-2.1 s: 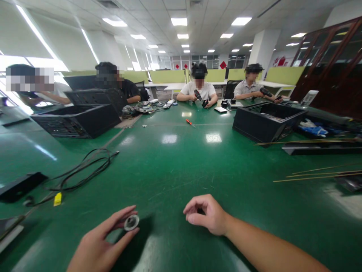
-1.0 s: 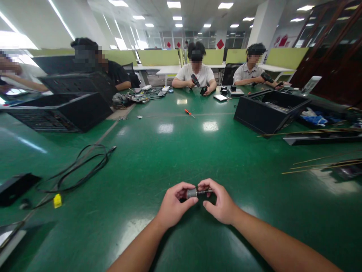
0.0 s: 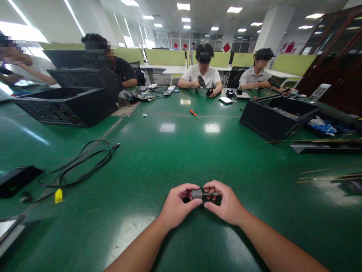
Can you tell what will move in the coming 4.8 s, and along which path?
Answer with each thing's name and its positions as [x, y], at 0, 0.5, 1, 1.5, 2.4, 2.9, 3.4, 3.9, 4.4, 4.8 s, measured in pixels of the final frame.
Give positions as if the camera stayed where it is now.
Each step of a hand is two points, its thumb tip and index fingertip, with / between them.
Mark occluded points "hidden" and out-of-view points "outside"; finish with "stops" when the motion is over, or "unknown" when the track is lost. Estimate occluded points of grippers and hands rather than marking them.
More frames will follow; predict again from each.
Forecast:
right hand: [207, 205]/[204, 190] [205, 200]/[202, 194] [204, 198]/[202, 196] [204, 198]/[203, 197] [205, 198]/[203, 197] [206, 198]/[205, 197] stops

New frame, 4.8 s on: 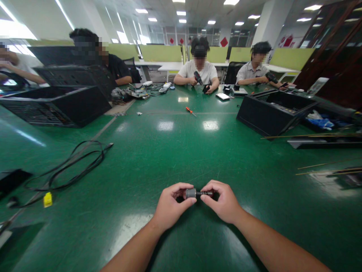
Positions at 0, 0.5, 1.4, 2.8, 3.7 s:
right hand: [202, 196]/[202, 196] [203, 195]/[202, 195] [204, 194]/[203, 194] [206, 192]/[205, 192] [207, 191]/[206, 191]

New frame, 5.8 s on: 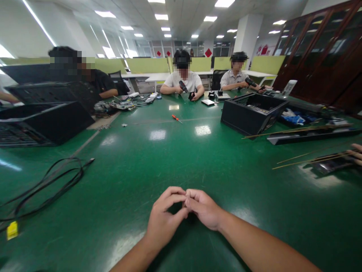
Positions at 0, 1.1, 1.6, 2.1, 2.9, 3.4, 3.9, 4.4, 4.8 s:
metal cylinder with dark shaft: hidden hidden hidden [147, 222] [181, 198] [183, 199] stops
right hand: [183, 202]/[187, 208] [182, 206]/[180, 209] [181, 209]/[180, 209] [185, 220]/[180, 201] [190, 207]/[184, 193] [185, 203]/[184, 199] stops

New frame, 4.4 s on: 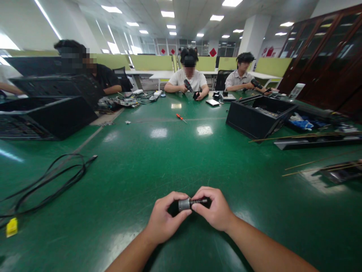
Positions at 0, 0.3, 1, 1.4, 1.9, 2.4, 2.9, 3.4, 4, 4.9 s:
right hand: [192, 206]/[192, 205] [192, 206]/[192, 205] [193, 205]/[193, 205] [194, 205]/[193, 204] [194, 204]/[194, 204] [194, 203]/[194, 204] [195, 203]/[195, 204] [196, 202]/[196, 202] stops

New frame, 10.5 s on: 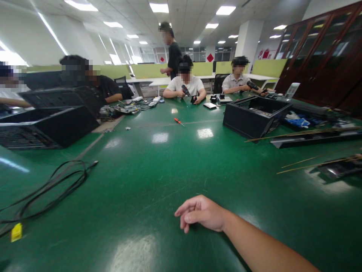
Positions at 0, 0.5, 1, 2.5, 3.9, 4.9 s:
metal cylinder with dark shaft: hidden hidden [154, 228] [184, 202] stops
right hand: [183, 223]/[175, 218] [183, 223]/[176, 218] [190, 218]/[185, 208] [187, 207]/[187, 205] [188, 204]/[189, 205] [189, 203]/[190, 204]

